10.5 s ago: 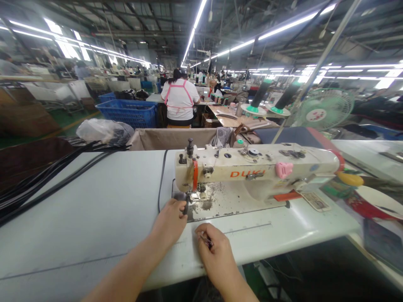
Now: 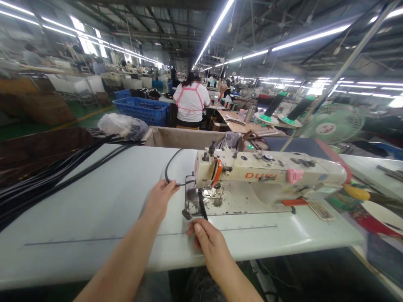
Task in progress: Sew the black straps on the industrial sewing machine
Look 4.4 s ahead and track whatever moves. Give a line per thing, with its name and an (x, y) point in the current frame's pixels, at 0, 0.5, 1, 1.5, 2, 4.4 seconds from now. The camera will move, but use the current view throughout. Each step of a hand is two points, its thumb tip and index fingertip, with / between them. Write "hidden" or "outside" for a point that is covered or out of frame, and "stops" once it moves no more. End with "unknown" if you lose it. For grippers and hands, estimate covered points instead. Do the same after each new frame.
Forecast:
black strap: (170, 161) (151, 172) (147, 173) (144, 174) (151, 175) hidden
black strap: (203, 211) (201, 204) (200, 200) (203, 217) (186, 155) (201, 201)
metal thread snips: (194, 225) (177, 208) (185, 216) (163, 218) (194, 217) (201, 227)
left hand: (176, 179)/(174, 183) (161, 205)/(159, 204) (147, 213)/(149, 211) (143, 221)/(143, 218) (134, 216)/(141, 221) unknown
right hand: (195, 221)/(189, 229) (179, 201)/(173, 214) (179, 217)/(185, 220) (164, 211)/(160, 229) (198, 218)/(198, 208) (207, 228)/(204, 210)

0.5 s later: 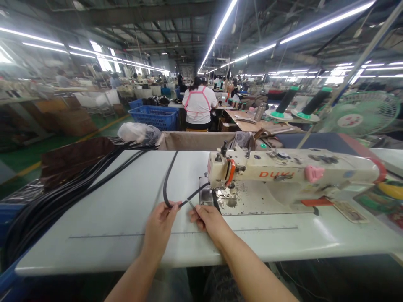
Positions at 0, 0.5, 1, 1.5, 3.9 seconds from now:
black strap: (216, 205) (214, 201) (219, 217) (198, 157) (215, 201)
metal thread snips: (193, 208) (201, 216) (181, 217) (209, 217) (217, 228)
left hand: (178, 205)/(176, 204) (166, 212)/(167, 211) (163, 219)/(162, 217) (155, 215)/(160, 220) unknown
right hand: (194, 201)/(189, 214) (195, 217)/(201, 220) (181, 211)/(179, 228) (213, 219)/(212, 208) (223, 229)/(218, 211)

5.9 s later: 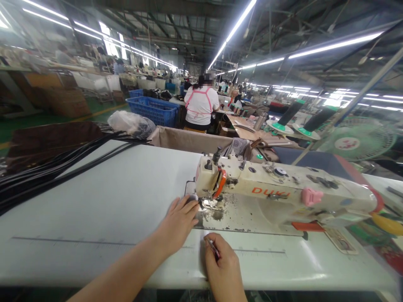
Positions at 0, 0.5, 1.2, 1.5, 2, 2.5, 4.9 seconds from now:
black strap: hidden hidden (195, 165) (189, 167) (185, 168) (184, 170) (187, 240)
metal thread snips: (213, 247) (213, 249) (213, 251) (213, 252) (213, 253) (213, 253) outside
left hand: (194, 218)/(201, 207) (193, 211)/(199, 205) (195, 195)/(202, 194) (194, 197)/(199, 195) (191, 201)/(193, 201) (191, 205)/(193, 206) (197, 233)/(197, 222)
right hand: (208, 242)/(202, 243) (209, 245)/(202, 246) (210, 246)/(203, 247) (210, 247)/(203, 246) (211, 249)/(203, 247) (211, 249)/(204, 247) outside

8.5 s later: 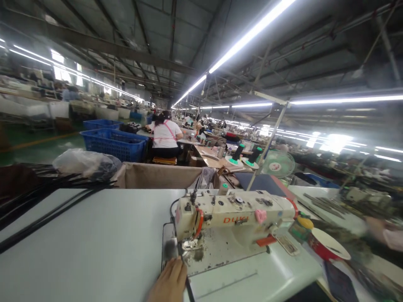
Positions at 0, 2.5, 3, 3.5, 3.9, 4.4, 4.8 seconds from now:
black strap: (189, 288) (166, 203) (166, 203) (164, 214) (150, 245) (150, 238) (149, 241)
metal thread snips: hidden hidden hidden outside (199, 264) (193, 251) (191, 249)
left hand: (168, 278)/(185, 263) (180, 275)/(188, 267) (180, 274)/(189, 268) outside/(148, 300) outside outside outside

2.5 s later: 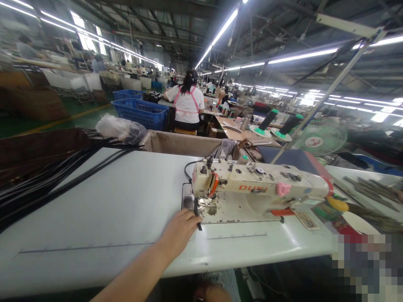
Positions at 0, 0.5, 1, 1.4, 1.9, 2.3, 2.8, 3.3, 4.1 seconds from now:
black strap: (186, 169) (186, 169) (184, 177) (173, 199) (172, 193) (172, 196) (172, 196) (172, 196) (165, 184)
metal thread snips: hidden hidden (209, 277) (214, 219) (209, 209) (207, 207) (206, 206) (205, 206) (218, 212)
left hand: (197, 223)/(204, 219) (197, 223)/(204, 220) (167, 235)/(172, 233) (133, 284)/(148, 275) (123, 295)/(137, 282) (139, 245)/(140, 241) (141, 233)/(142, 229) (152, 230)/(155, 223) (139, 221)/(151, 208)

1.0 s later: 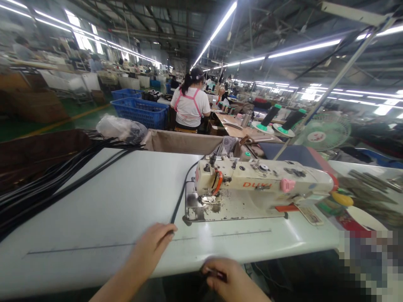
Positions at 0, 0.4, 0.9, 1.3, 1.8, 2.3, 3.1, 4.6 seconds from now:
black strap: (187, 175) (177, 197) (176, 192) (175, 194) (175, 194) (175, 194) (168, 183) (175, 210)
metal thread snips: (215, 273) (218, 216) (212, 206) (211, 205) (210, 204) (208, 204) (222, 209) (256, 221)
left hand: (172, 233)/(177, 231) (141, 282)/(155, 272) (131, 292)/(144, 280) (145, 244)/(145, 239) (146, 232)/(147, 228) (157, 228)/(159, 221) (144, 220)/(155, 207) (170, 296)/(177, 294)
right hand: (212, 280)/(203, 276) (217, 218)/(213, 212) (211, 206)/(212, 200) (210, 205)/(211, 201) (211, 204)/(211, 200) (210, 204)/(210, 200) (220, 207)/(220, 203) (250, 217)/(252, 226)

